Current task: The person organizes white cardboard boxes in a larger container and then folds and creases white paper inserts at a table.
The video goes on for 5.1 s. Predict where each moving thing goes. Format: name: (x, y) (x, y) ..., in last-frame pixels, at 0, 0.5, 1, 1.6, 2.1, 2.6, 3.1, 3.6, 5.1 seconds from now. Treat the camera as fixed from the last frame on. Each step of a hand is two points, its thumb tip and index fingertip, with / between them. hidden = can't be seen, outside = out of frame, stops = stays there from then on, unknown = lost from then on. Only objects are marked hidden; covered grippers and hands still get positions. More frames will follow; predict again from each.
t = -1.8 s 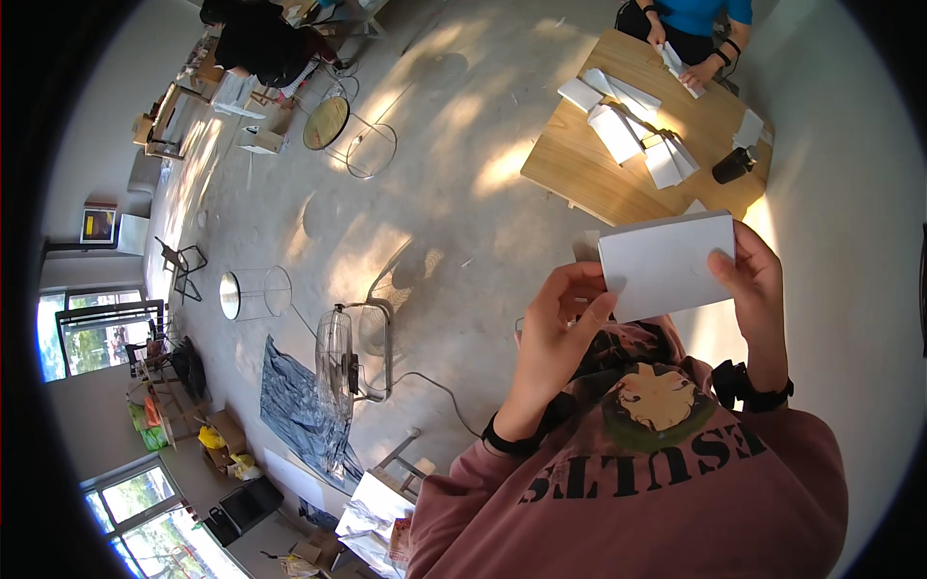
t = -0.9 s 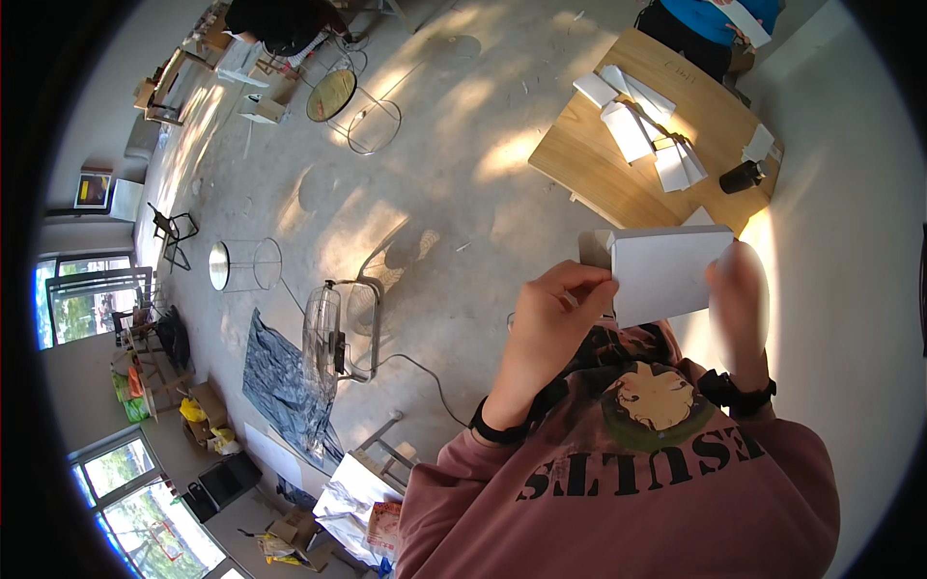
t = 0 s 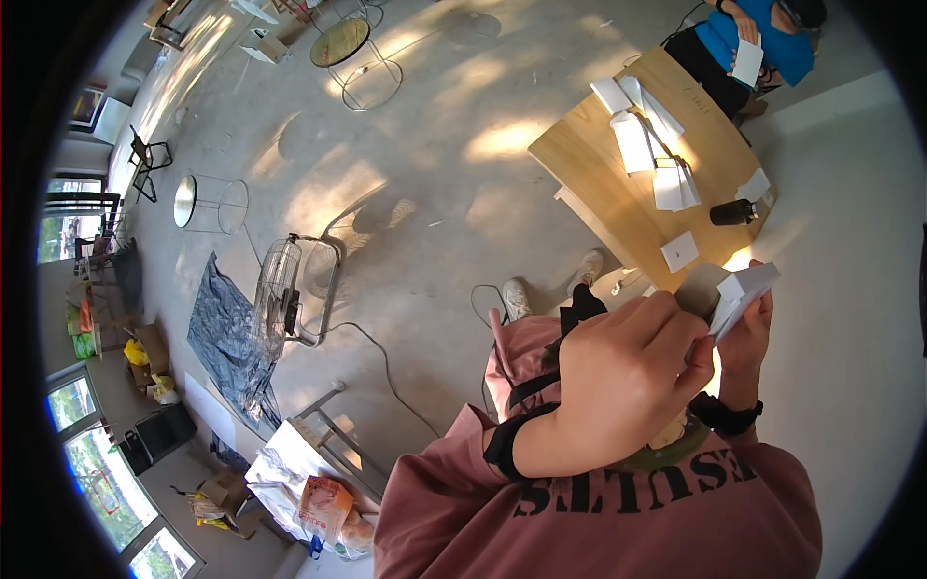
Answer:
small white cardboard box: (739, 297) (754, 320) (713, 293) (693, 282) (701, 278) (703, 281) (734, 284) (732, 275) (714, 277)
stack of white paper inserts: hidden hidden (672, 277) (634, 266) (624, 261) (634, 270) (635, 273) (630, 279) (637, 281)
left hand: (694, 341)/(693, 335) (705, 364)/(715, 358) (650, 310)/(646, 305) (639, 283)/(626, 281) (631, 274)/(616, 268) (643, 284)/(624, 262) (661, 269)/(658, 253) (659, 266)/(659, 256) (658, 288)/(648, 277)
right hand: (755, 302)/(744, 261) (752, 314)/(748, 264) (755, 297)/(745, 257) (743, 290)/(742, 249) (741, 282)/(740, 248) (744, 287)/(741, 253) (784, 285)/(782, 250) (795, 268)/(791, 226) (766, 270)/(758, 232)

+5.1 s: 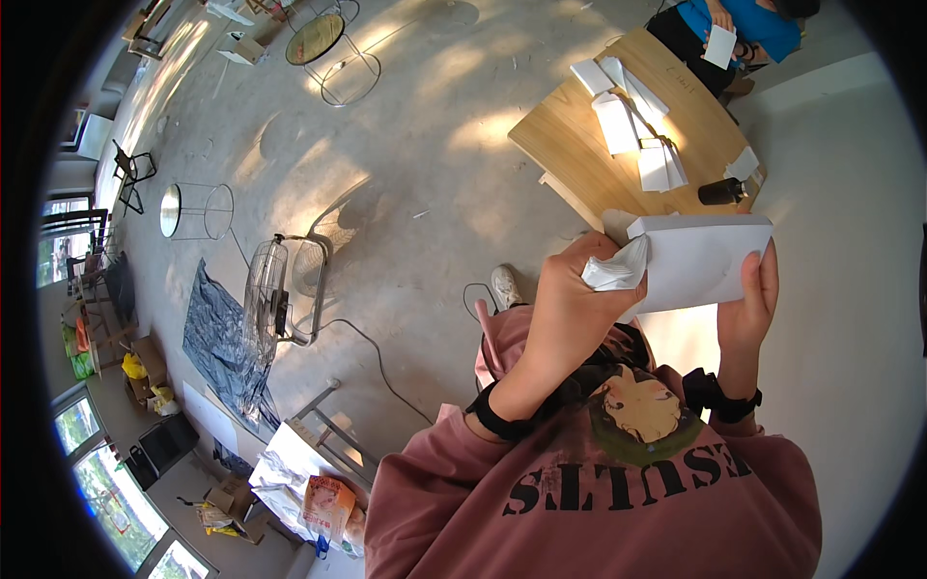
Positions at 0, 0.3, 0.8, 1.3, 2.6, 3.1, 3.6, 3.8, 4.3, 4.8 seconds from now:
small white cardboard box: (701, 262) (706, 257) (705, 254) (702, 253) (714, 248) (714, 245) (714, 252) (715, 252) (707, 254) (704, 255)
stack of white paper inserts: (617, 269) (617, 265) (611, 259) (599, 254) (598, 239) (603, 245) (609, 248) (610, 251) (608, 259) (611, 266)
left hand: (640, 276)/(628, 265) (642, 274)/(632, 262) (635, 265)/(623, 249) (632, 263)/(615, 252) (616, 244)/(602, 213) (614, 244)/(608, 219) (620, 247)/(611, 221) (622, 253)/(615, 228) (606, 252)/(603, 235) (614, 278)/(608, 246)
right hand: (756, 254)/(746, 214) (757, 254)/(746, 213) (758, 251)/(745, 213) (756, 250)/(742, 212) (777, 246)/(770, 211) (773, 232)/(762, 208) (772, 234)/(759, 217) (773, 237)/(758, 219) (763, 236)/(746, 221) (757, 237)/(739, 219)

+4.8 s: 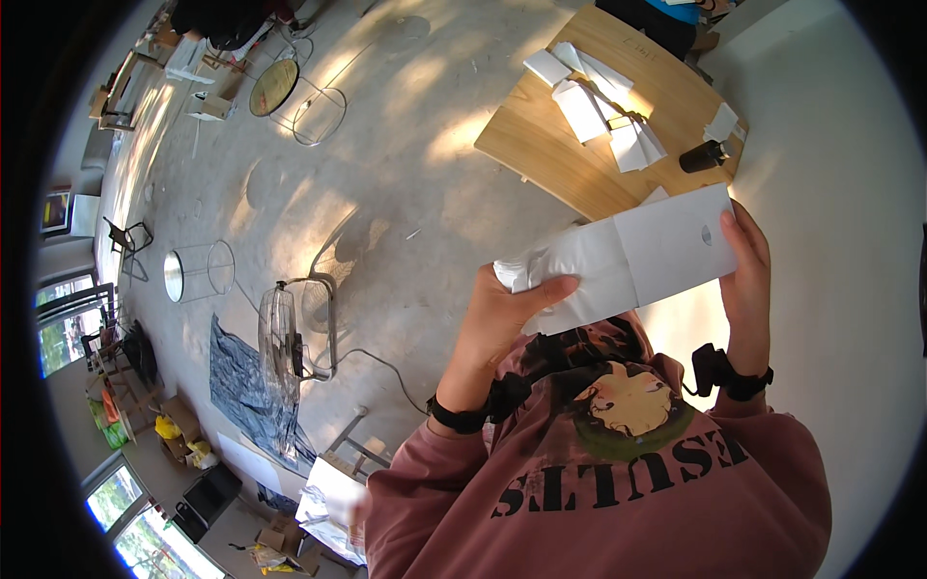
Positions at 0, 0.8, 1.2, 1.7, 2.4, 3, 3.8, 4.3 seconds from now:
small white cardboard box: (675, 243) (692, 247) (670, 188) (640, 198) (633, 211) (626, 213) (614, 205) (615, 208)
stack of white paper inserts: (572, 276) (509, 279) (517, 269) (568, 236) (562, 173) (549, 153) (548, 144) (548, 144)
left hand: (572, 291)/(565, 258) (475, 301)/(460, 258) (499, 280)/(485, 256) (556, 239)/(550, 234) (553, 173)/(551, 172) (539, 152)/(536, 140) (534, 149)/(538, 135) (594, 201)/(596, 194)
right hand: (728, 214)/(709, 196) (719, 214)/(696, 203) (691, 181)/(697, 171) (661, 196)/(664, 194) (655, 218)/(652, 218) (646, 225)/(650, 224) (635, 217)/(638, 208) (635, 220)/(641, 211)

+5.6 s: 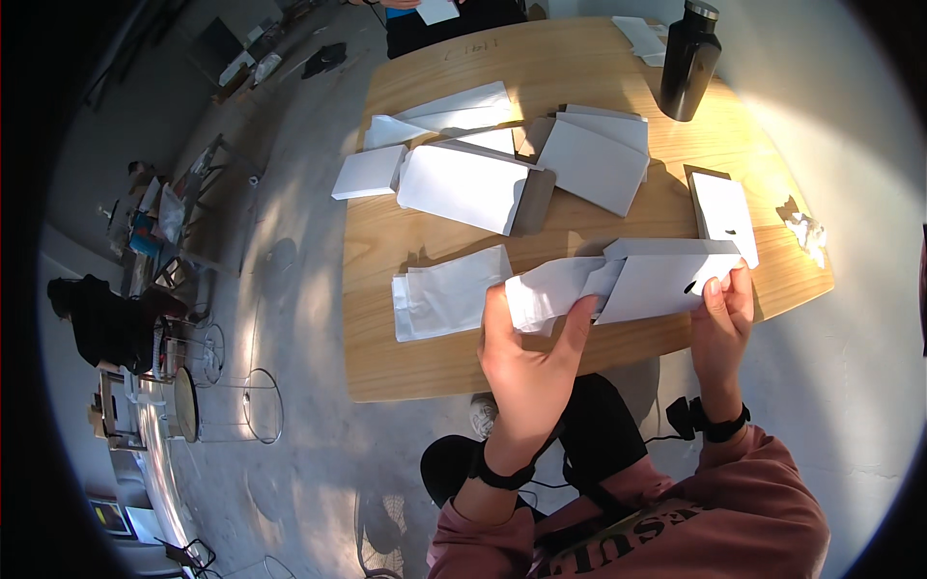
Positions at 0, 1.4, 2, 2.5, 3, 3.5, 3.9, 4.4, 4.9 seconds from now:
small white cardboard box: (666, 278) (774, 219) stops
crumpled white paper sheet: (558, 291) (424, 289) (301, 295) (362, 403) (571, 348) (650, 276) stops
left hand: (591, 309)/(542, 280) (411, 307)/(381, 287) (276, 321)/(281, 315) (335, 392)/(331, 380) (517, 317)/(506, 307) (442, 315)/(420, 317) (434, 316)/(426, 319) (440, 318)/(421, 320) (428, 330)/(423, 332)
right hand: (714, 280)/(714, 250) (795, 262)/(829, 246) (570, 323)/(568, 274) (517, 313)/(535, 258) (606, 280)/(608, 252) (572, 288)/(576, 259) (526, 293)/(546, 273) (523, 299)/(540, 278) (516, 307)/(536, 285)

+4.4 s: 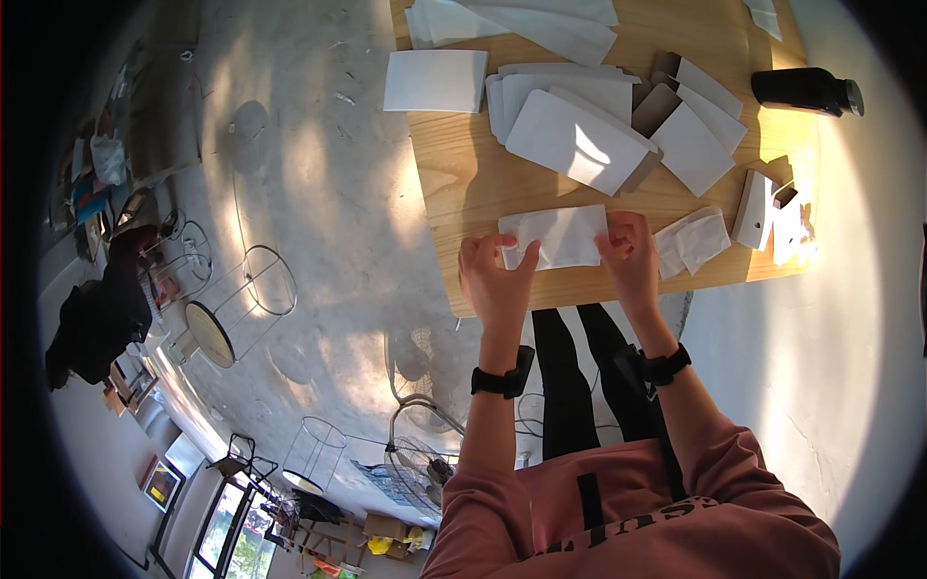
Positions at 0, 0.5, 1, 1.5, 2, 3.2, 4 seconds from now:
stack of white paper inserts: (553, 237) (551, 238) (553, 238) (549, 238) (549, 238) (560, 238) (506, 241)
left hand: (531, 248)/(513, 250) (517, 255)/(511, 256) (568, 260)/(547, 214) (552, 263)/(517, 216) (539, 258)/(533, 220) (554, 253)/(527, 242) (528, 267)/(521, 259)
right hand: (601, 238)/(616, 221) (595, 244)/(612, 227) (591, 240)/(606, 224) (597, 238)/(611, 222) (585, 229)/(575, 216) (571, 243)/(564, 229) (602, 260)/(593, 242)

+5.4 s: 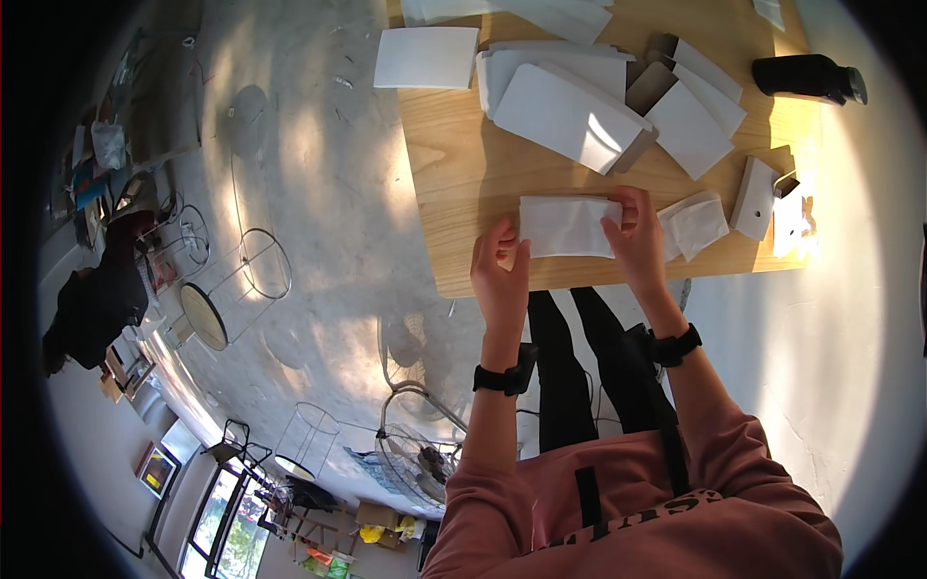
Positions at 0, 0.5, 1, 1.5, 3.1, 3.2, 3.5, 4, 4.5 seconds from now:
crumpled white paper sheet: (692, 226) (692, 226) (684, 227) (680, 230) (423, 299) (421, 299) (415, 296) (419, 296) (429, 288)
left hand: (523, 242)/(512, 225) (534, 244)/(531, 236) (528, 250)/(521, 239) (589, 265)/(587, 252) (397, 314)/(414, 271) (395, 314)/(413, 271) (389, 312)/(406, 270) (392, 312)/(411, 271) (421, 303)/(418, 280)
right hand: (609, 220)/(619, 195) (600, 237)/(608, 211) (712, 226)/(727, 206) (718, 223)/(717, 222) (521, 232)/(543, 231) (522, 231)/(543, 232) (529, 238)/(543, 236) (532, 235)/(543, 236) (550, 239)/(558, 245)

